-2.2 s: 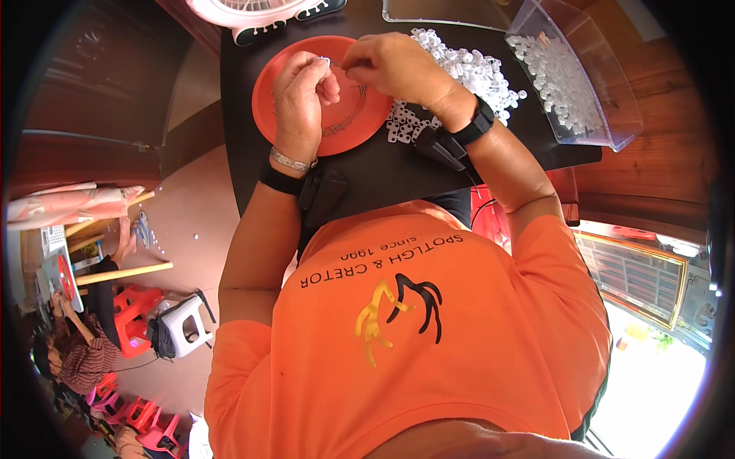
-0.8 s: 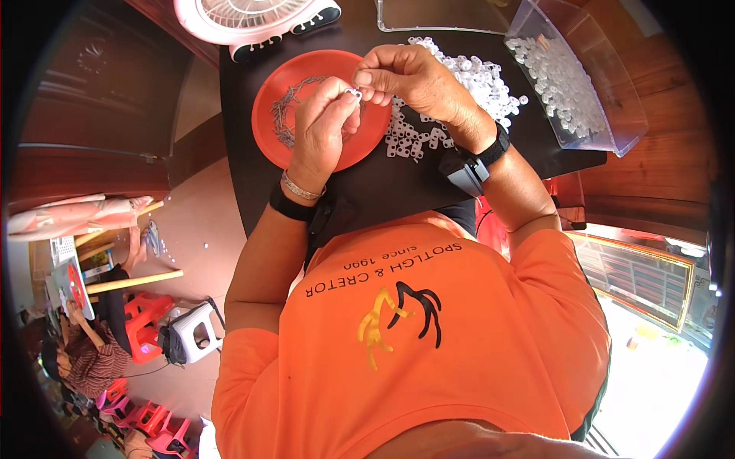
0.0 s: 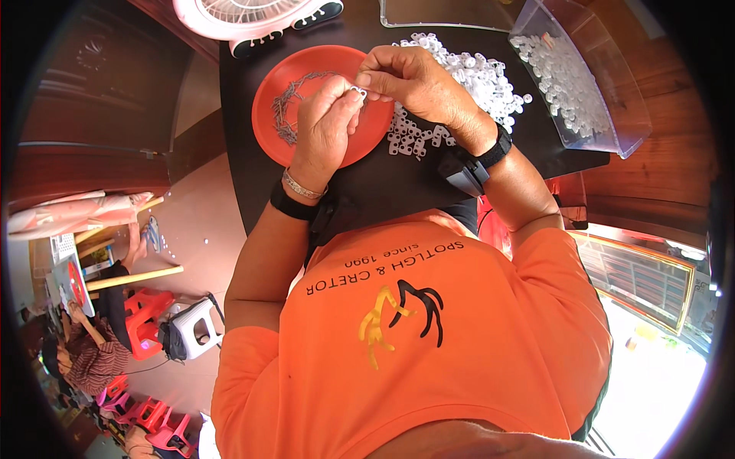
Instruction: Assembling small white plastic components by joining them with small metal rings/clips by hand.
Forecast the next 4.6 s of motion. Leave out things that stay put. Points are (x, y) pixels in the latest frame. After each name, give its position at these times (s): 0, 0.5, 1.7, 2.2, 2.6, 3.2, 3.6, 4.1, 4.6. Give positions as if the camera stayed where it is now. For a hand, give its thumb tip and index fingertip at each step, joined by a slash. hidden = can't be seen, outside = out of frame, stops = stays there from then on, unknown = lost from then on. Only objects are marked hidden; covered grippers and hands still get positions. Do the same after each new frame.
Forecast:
rounded white plastic cap: hidden hidden hidden hidden (386, 67) (370, 74) (363, 78) (359, 85) (359, 77)
right hand: (359, 80)/(360, 87) (356, 83)/(359, 89) (396, 75)/(397, 67) (398, 82)/(398, 71) (391, 71)/(387, 64) (375, 78)/(361, 72) (370, 77)/(360, 72) (368, 79)/(361, 77) (369, 73)/(361, 71)

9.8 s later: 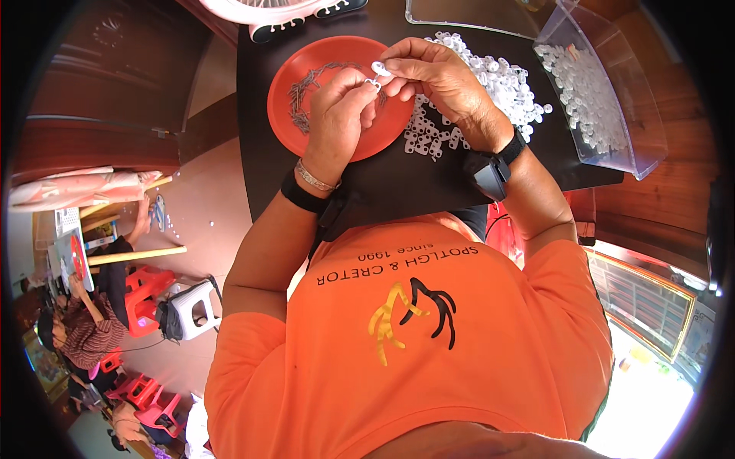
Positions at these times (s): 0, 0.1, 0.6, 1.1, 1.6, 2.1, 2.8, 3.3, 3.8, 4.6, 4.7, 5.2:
rounded white plastic cap: (380, 69) (380, 69) (387, 66) (383, 58) (377, 64) (381, 61) (387, 56) (382, 80) (375, 76) (381, 67) (380, 69) (373, 78)
right hand: (390, 62)/(381, 63) (390, 63)/(380, 62) (400, 60)/(385, 60) (392, 66)/(389, 47) (385, 74)/(382, 59) (391, 65)/(382, 56) (405, 55)/(386, 50) (390, 75)/(377, 73) (385, 72)/(373, 67) (391, 63)/(378, 58) (390, 65)/(378, 60) (384, 80)/(372, 73)

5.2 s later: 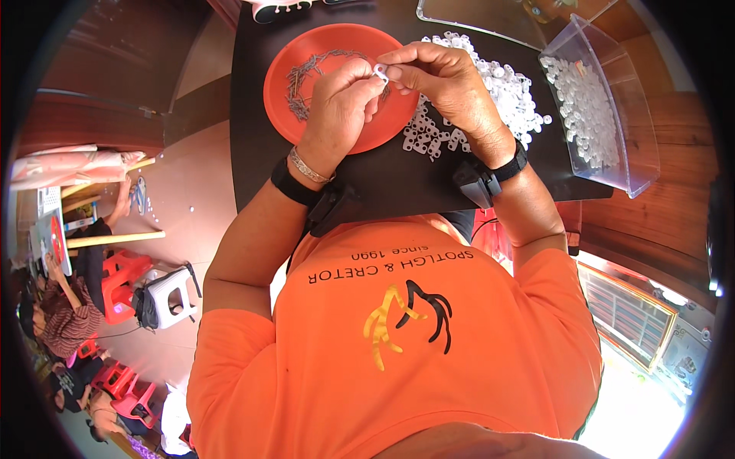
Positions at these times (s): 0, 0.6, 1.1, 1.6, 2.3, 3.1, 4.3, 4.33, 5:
left hand: (378, 81)/(378, 96) (370, 75)/(382, 86) (373, 73)/(382, 87) (368, 69)/(381, 86) (369, 76)/(369, 102) (367, 72)/(375, 87) (355, 62)/(367, 78) stops
right hand: (392, 73)/(380, 64) (383, 91)/(374, 64) (379, 93)/(372, 65) (377, 90)/(376, 64) (375, 96)/(375, 76) (377, 91)/(377, 68) (445, 76)/(442, 62) (439, 77)/(436, 63) (497, 117)/(494, 105)

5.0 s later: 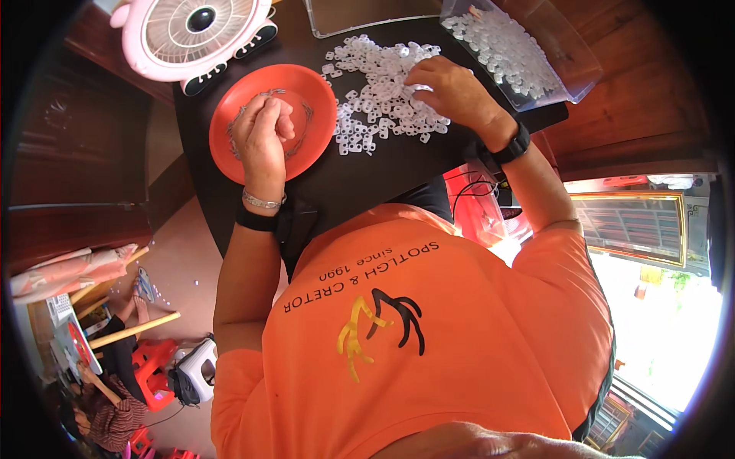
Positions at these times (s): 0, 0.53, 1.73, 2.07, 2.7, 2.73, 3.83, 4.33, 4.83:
flat white plastic plate with holes: hidden hidden hidden hidden (339, 96) (337, 96) hidden (229, 164) (250, 175)
left hand: (271, 99)/(287, 112) (272, 101)/(288, 113) (276, 98)/(292, 110) (281, 98)/(294, 109) (313, 104)/(325, 116) (313, 105)/(326, 117) (247, 96)/(270, 100) (218, 163)/(234, 170) (245, 177)/(256, 185)
right hand: (420, 92)/(412, 83) (411, 86)/(403, 72) (384, 143)/(379, 135) (375, 139)/(376, 132) (349, 89)/(341, 89) (346, 91)/(338, 91) (267, 97)/(254, 83) (322, 173)/(314, 158) (293, 146)/(285, 141)

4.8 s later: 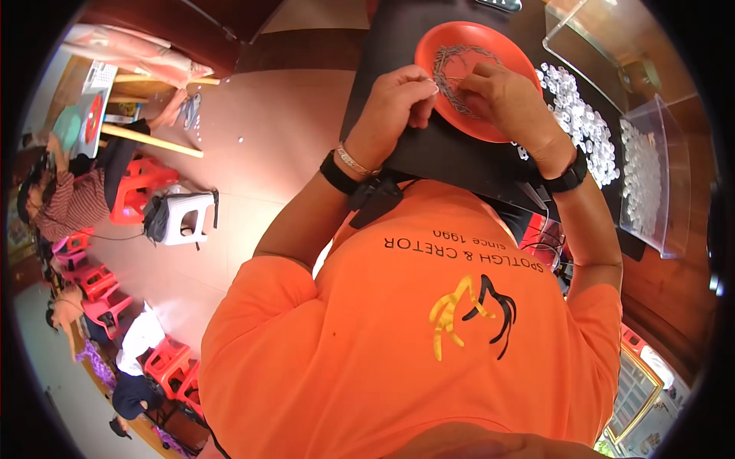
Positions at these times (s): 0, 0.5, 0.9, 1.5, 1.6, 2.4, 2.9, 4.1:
flat white plastic plate with holes: (434, 87) (436, 104) (446, 104) (457, 124) (459, 111) (477, 105) (469, 106) (488, 103)
thin metal pin: (454, 78) (454, 78) (463, 79) (466, 95) (472, 96) (480, 98) (485, 99) (496, 96)
left hand: (430, 84)/(430, 99) (435, 103)/(437, 118) (443, 100)/(444, 117) (457, 123)/(452, 136) (458, 110)/(457, 126) (479, 106)/(476, 126) (465, 103)/(461, 122) (483, 97)/(486, 114)
right hand: (473, 100)/(470, 90) (469, 98)/(477, 94) (484, 98)/(483, 92) (489, 91)/(488, 98) (497, 89)/(489, 98) (487, 100)/(486, 107) (552, 108)/(551, 100) (508, 116)/(502, 100)

